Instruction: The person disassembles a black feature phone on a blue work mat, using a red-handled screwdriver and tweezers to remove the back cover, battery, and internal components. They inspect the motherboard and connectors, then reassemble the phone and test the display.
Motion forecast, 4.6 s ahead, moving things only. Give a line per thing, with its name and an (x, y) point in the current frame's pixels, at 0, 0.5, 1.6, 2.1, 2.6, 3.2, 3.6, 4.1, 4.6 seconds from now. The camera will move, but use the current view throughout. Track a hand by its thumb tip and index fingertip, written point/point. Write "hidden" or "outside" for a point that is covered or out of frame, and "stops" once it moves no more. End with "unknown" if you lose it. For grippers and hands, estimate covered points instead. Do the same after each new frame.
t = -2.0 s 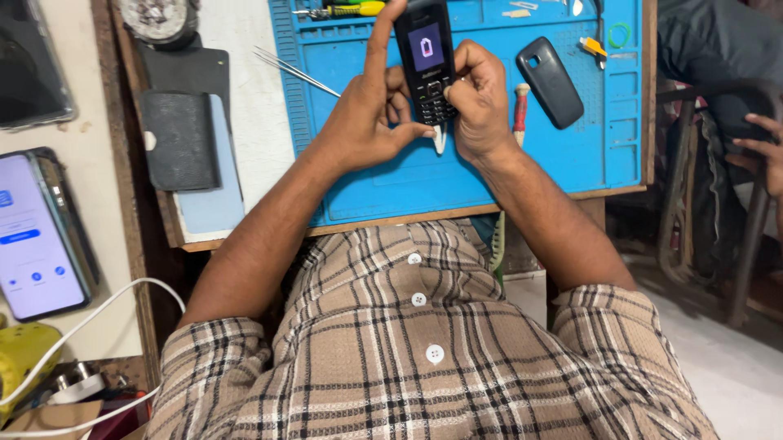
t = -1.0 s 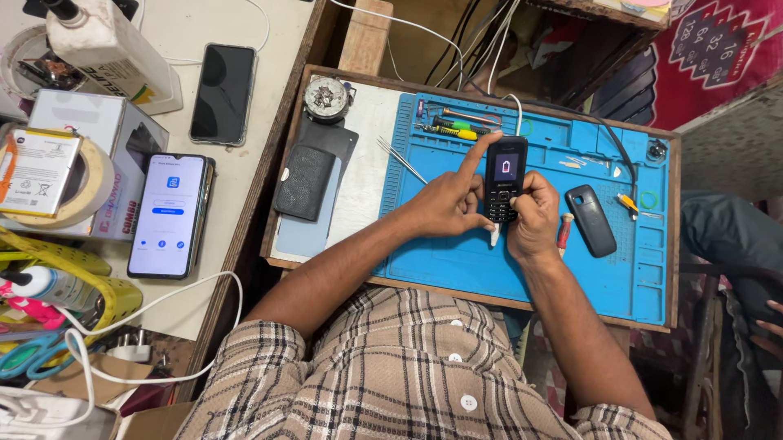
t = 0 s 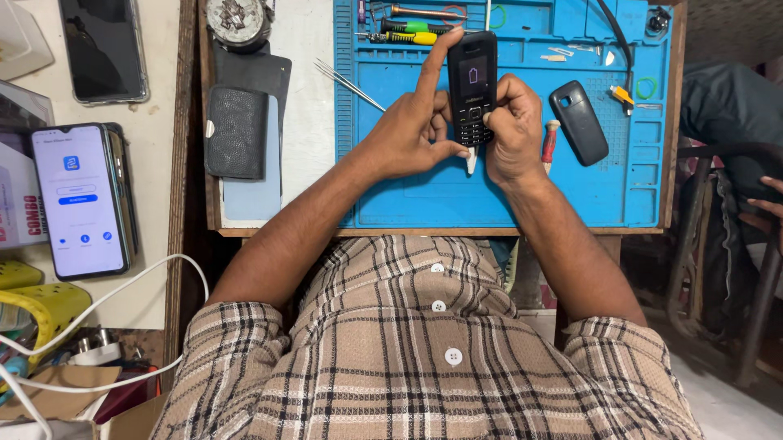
black feature phone: (473, 89) (466, 82) (443, 70) (435, 70) (455, 87) (445, 90) (447, 95) (445, 101) (448, 104)
white charging cable: (471, 163) (473, 155) (487, 132) (488, 135) (493, 86) stops
left hand: (465, 153)/(446, 31) (460, 115)/(429, 27) (442, 84)/(391, 20) (417, 73)/(381, 19) (452, 110)/(427, 34) (453, 96)/(424, 43) (453, 102)/(416, 44) (456, 122)/(426, 51) (459, 125)/(428, 57)
right hand: (489, 115)/(489, 108) (483, 106)/(479, 97) (473, 124)/(492, 130) (448, 139)/(470, 114) (486, 108)/(462, 113) (470, 127)/(462, 92) (465, 129)/(460, 101) (458, 147)/(455, 98) (460, 154)/(457, 101)

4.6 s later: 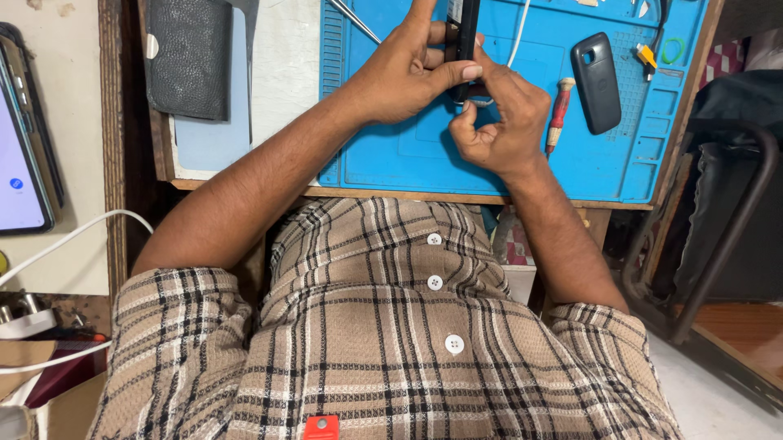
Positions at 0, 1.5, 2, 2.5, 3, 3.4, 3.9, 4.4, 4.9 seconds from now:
black feature phone: (461, 40) (447, 15) (447, 15) (432, 11) (428, 5) (428, 9) (430, 7) (433, 9) (435, 12)
small metal pry blade: hidden hidden hidden (598, 57) (484, 94) (466, 60) stops
left hand: (469, 68)/outside (456, 59)/outside (460, 64)/outside (456, 51)/outside (450, 30)/outside (451, 27)/outside (455, 27)/outside (458, 31)/outside (459, 33)/outside

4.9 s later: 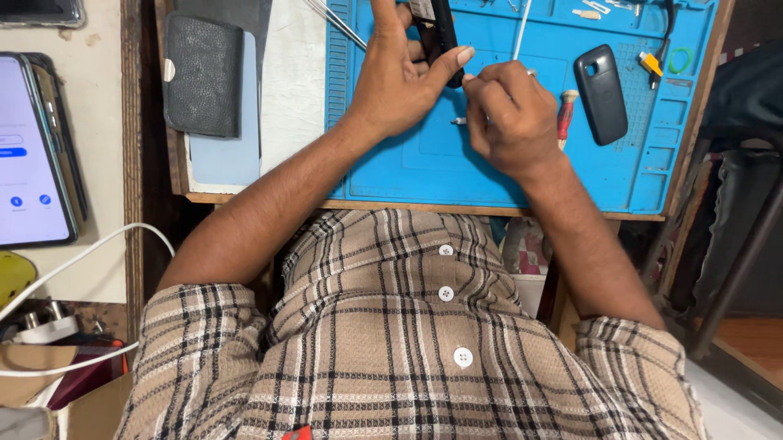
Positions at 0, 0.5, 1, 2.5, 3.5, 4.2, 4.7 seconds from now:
black feature phone: (438, 33) (436, 30) (428, 8) (448, 20) (444, 21) stops
small metal pry blade: (465, 77) (465, 76) (460, 68) (469, 50) (465, 46) (471, 42) (464, 43)
right hand: (469, 89)/(469, 85) (472, 79)/(471, 72) (465, 76)/(469, 70) (479, 52)/(478, 46) (477, 62)/(474, 54) (479, 44)/(481, 39) (471, 47)/(475, 45)

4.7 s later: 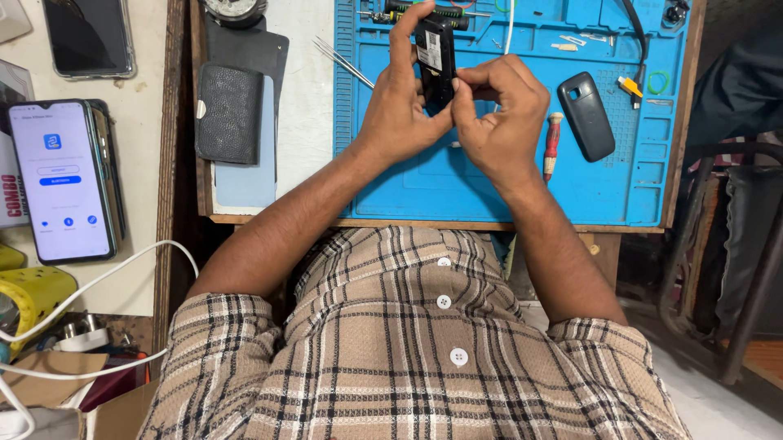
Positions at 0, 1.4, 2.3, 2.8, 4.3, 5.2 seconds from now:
black feature phone: (437, 64) (442, 68) (451, 79) (451, 83) (434, 65) (443, 66)
small metal pry blade: (454, 76) (462, 59) (487, 108) (479, 95) hidden hidden
left hand: (459, 90)/(420, 2) (466, 102)/(430, 11) (459, 108)/(464, 33) (457, 110)/(464, 40) (443, 84)/outside (444, 74)/(420, 12)
right hand: (461, 79)/(464, 78) (466, 63)/(470, 59) (502, 84)/(505, 79) (486, 94)/(491, 89) (491, 111)/(489, 105) (469, 109)/(472, 80)

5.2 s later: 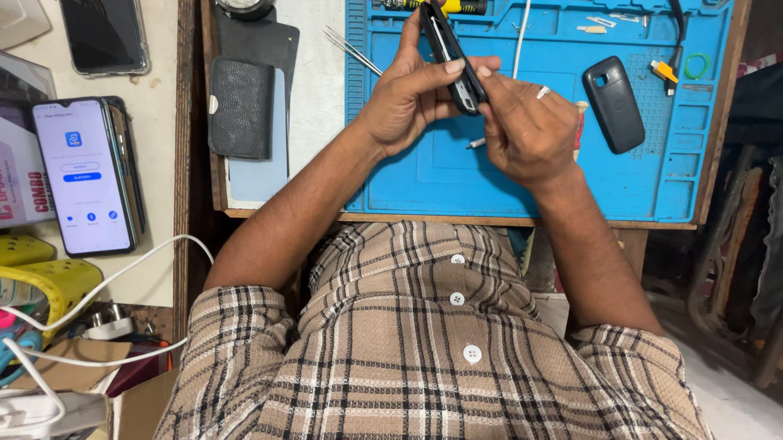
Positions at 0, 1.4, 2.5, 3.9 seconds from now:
black feature phone: (451, 56) (479, 85) (479, 101) (447, 82)
left hand: (452, 64)/(428, 0) (470, 102)/(485, 42) (476, 85)/(475, 29) (447, 63)/(436, 34)
right hand: (478, 101)/(480, 70) (531, 109)/(523, 65) (490, 158)/(494, 78) (550, 102)/(554, 83)

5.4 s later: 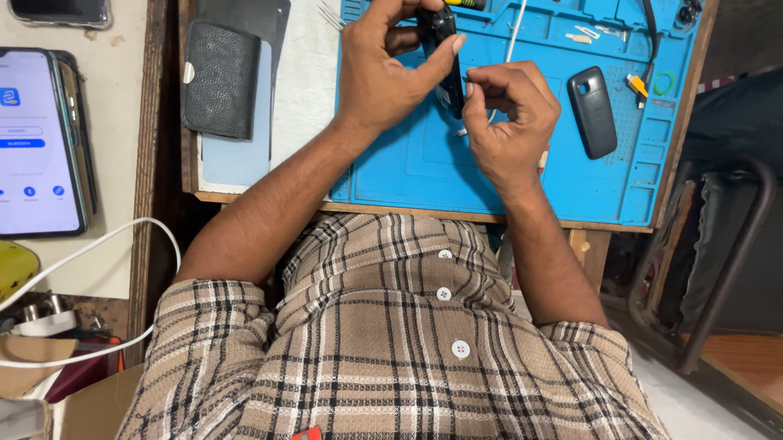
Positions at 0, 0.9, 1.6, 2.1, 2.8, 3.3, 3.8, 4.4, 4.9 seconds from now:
black feature phone: (443, 59) (437, 56) (410, 75) (440, 80) (475, 61) (509, 86) (494, 101) (488, 98) (486, 98)
black phone front cover with keypad: hidden hidden (451, 47) (486, 55) (511, 35) (511, 35) hidden hidden hidden
left hand: (456, 40)/(438, 4) (454, 42)/(431, 5) (427, 24)/(418, 11) (442, 25)/(446, 10) (418, 17)/(444, 3) (467, 131)/(489, 61) (470, 147)/(483, 83) stops
right hand: (473, 84)/(474, 74) (462, 92)/(457, 80) (534, 93)/(536, 84) (506, 75)/(530, 38) (500, 118)/(552, 50) (560, 75)/(558, 51) (528, 92)/(538, 54) (513, 108)/(535, 53) (512, 108)/(532, 53)

